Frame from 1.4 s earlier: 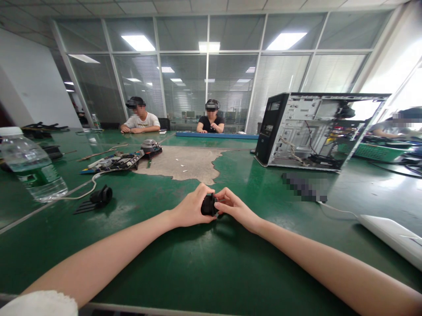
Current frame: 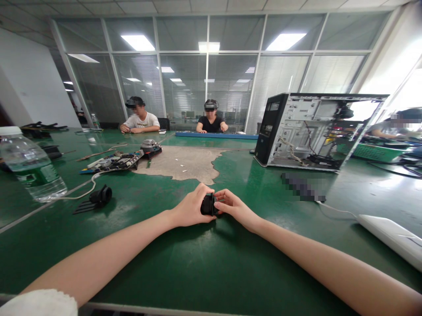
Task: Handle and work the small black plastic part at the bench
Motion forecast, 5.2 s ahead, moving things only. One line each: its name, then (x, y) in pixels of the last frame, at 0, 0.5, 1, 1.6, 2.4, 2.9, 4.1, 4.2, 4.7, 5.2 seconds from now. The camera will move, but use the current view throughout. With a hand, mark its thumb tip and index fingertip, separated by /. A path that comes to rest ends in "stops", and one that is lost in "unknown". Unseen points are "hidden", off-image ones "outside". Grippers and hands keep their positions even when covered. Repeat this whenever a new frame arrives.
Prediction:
right hand: (215, 203)/(216, 198) (215, 203)/(217, 199) (215, 208)/(219, 201) (215, 206)/(218, 200) (215, 206)/(216, 198) (215, 204)/(216, 199) (216, 202)/(216, 199) (215, 202)/(216, 198) (216, 202)/(215, 199) (215, 213)/(217, 200)

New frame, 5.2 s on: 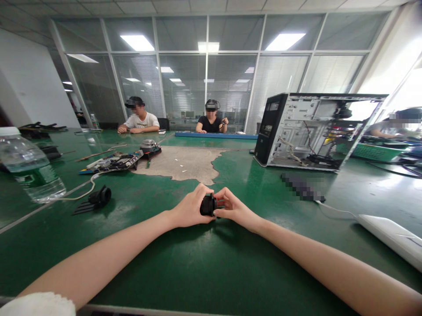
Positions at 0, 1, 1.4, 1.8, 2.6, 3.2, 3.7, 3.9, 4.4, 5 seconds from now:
right hand: (215, 213)/(217, 200) (214, 205)/(216, 199) (215, 209)/(218, 200) (214, 206)/(216, 198) (214, 215)/(217, 200) (214, 213)/(217, 200) (215, 206)/(215, 198) (215, 215)/(217, 200) (214, 206)/(214, 198) (214, 204)/(215, 198)

